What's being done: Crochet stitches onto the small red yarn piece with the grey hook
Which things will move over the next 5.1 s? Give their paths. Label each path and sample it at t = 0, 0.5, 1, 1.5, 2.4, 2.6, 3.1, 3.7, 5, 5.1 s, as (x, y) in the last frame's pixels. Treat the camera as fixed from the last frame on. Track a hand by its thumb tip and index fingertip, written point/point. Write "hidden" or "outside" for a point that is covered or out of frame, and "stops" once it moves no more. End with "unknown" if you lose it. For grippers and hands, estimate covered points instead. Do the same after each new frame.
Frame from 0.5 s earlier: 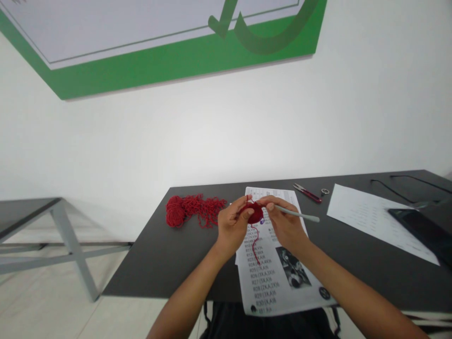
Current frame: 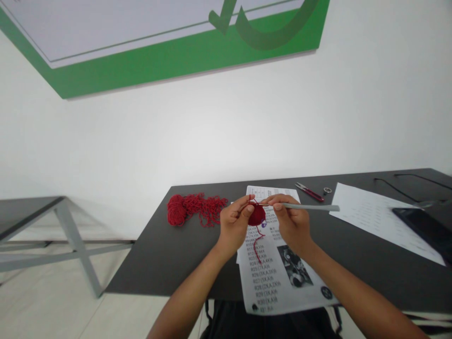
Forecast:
grey crochet hook: (297, 206) (299, 219) (276, 242) (285, 238) (281, 221) (277, 226) (273, 233) (288, 212) (286, 223) (285, 224)
small red crocheted piece: (257, 215) (258, 214) (256, 214) (257, 214) (248, 206) (247, 206) (245, 205) (253, 210) (244, 216) (242, 216)
left hand: (253, 204)/(253, 197) (253, 207)/(254, 197) (253, 207)/(255, 197) (254, 205)/(256, 198) (243, 199)/(243, 190) (242, 198)/(242, 190) (241, 199)/(245, 192) (251, 206)/(252, 197) (239, 204)/(244, 198) (237, 203)/(243, 200)
right hand: (273, 201)/(268, 205) (269, 210)/(265, 209) (258, 223)/(253, 213) (262, 218)/(258, 210) (258, 210)/(256, 210) (255, 213)/(252, 208) (253, 216)/(248, 215) (267, 203)/(261, 208) (264, 217)/(260, 218) (264, 219)/(261, 220)

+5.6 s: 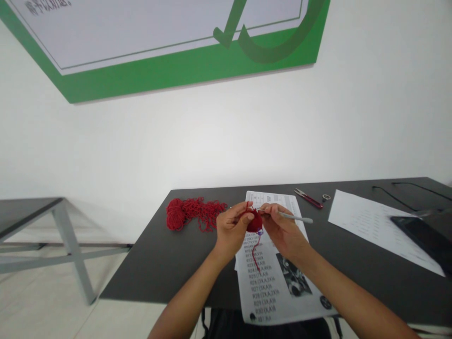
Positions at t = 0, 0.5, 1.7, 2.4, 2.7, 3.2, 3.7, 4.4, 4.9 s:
grey crochet hook: (284, 215) (293, 217) (291, 239) (275, 250) (281, 234) (285, 222) (287, 214) (287, 238) (286, 227)
small red crocheted piece: (254, 221) (255, 221) (252, 220) (256, 219) (249, 216) (246, 212) (256, 221) (256, 220) (249, 222)
left hand: (254, 213)/(252, 206) (253, 213)/(251, 203) (252, 214)/(253, 205) (254, 210)/(256, 205) (248, 207)/(247, 200) (245, 206)/(248, 199) (256, 214)/(253, 204) (254, 210)/(254, 203) (246, 212)/(251, 204)
right hand: (272, 207)/(267, 214) (272, 210)/(266, 213) (264, 225)/(257, 224) (261, 224)/(252, 221) (257, 219)/(253, 220) (266, 211)/(258, 213) (267, 213)/(260, 213) (262, 222)/(255, 216) (263, 222)/(262, 223)

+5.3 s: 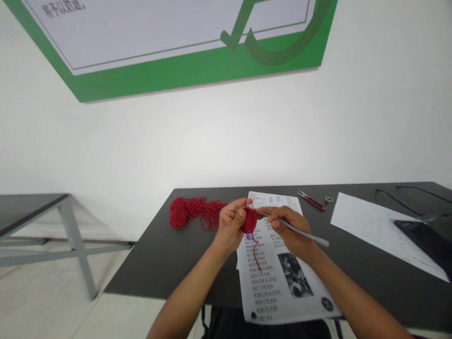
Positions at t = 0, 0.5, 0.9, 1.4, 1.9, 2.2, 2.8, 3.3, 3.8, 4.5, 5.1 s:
grey crochet hook: (290, 227) (287, 231) (287, 217) (293, 218) (299, 215) (299, 219) (283, 243) (288, 234) (284, 235) (295, 223) (290, 228)
small red crocheted piece: (249, 220) (246, 219) (256, 222) (259, 218) (259, 220) (259, 221) (260, 220) (254, 219) (249, 213) (260, 220) (255, 223)
left hand: (245, 211)/(249, 202) (242, 209)/(246, 204) (254, 214)/(256, 207) (256, 212)/(255, 202) (255, 210)/(256, 203) (255, 210)/(257, 203) (259, 214)/(259, 204) (252, 207)/(251, 202) (246, 204)/(245, 198) (258, 216)/(259, 205) (252, 212)/(254, 202)
right hand: (268, 222)/(267, 224) (267, 224)/(266, 223) (278, 207)/(274, 215) (270, 210)/(268, 209) (275, 209)/(271, 212) (272, 212)/(269, 215) (262, 224)/(256, 216) (261, 224)/(258, 220) (260, 220)/(257, 214) (268, 215)/(262, 215) (265, 219)/(265, 222)

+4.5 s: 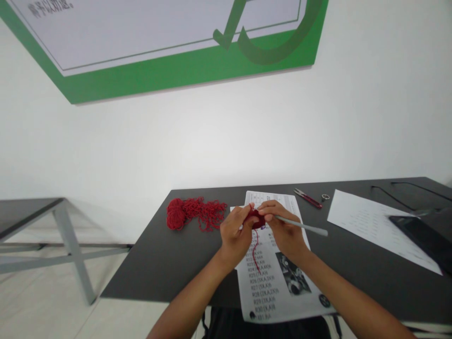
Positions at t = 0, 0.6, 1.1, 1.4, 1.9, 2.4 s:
grey crochet hook: (291, 222) (286, 227) (286, 226) (285, 224) (284, 231) (283, 215)
small red crocheted piece: (256, 219) (251, 223) (247, 220) (244, 222) (244, 220) (252, 225)
left hand: (255, 216)/(256, 205) (248, 212)/(250, 202) (243, 212)/(246, 200) (240, 211)/(246, 202) (240, 210)/(245, 204) (249, 215)/(253, 207)
right hand: (265, 215)/(258, 214) (261, 219)/(261, 222) (264, 221)/(261, 224) (268, 220)/(264, 222) (262, 222)/(259, 225) (274, 207)/(270, 217)

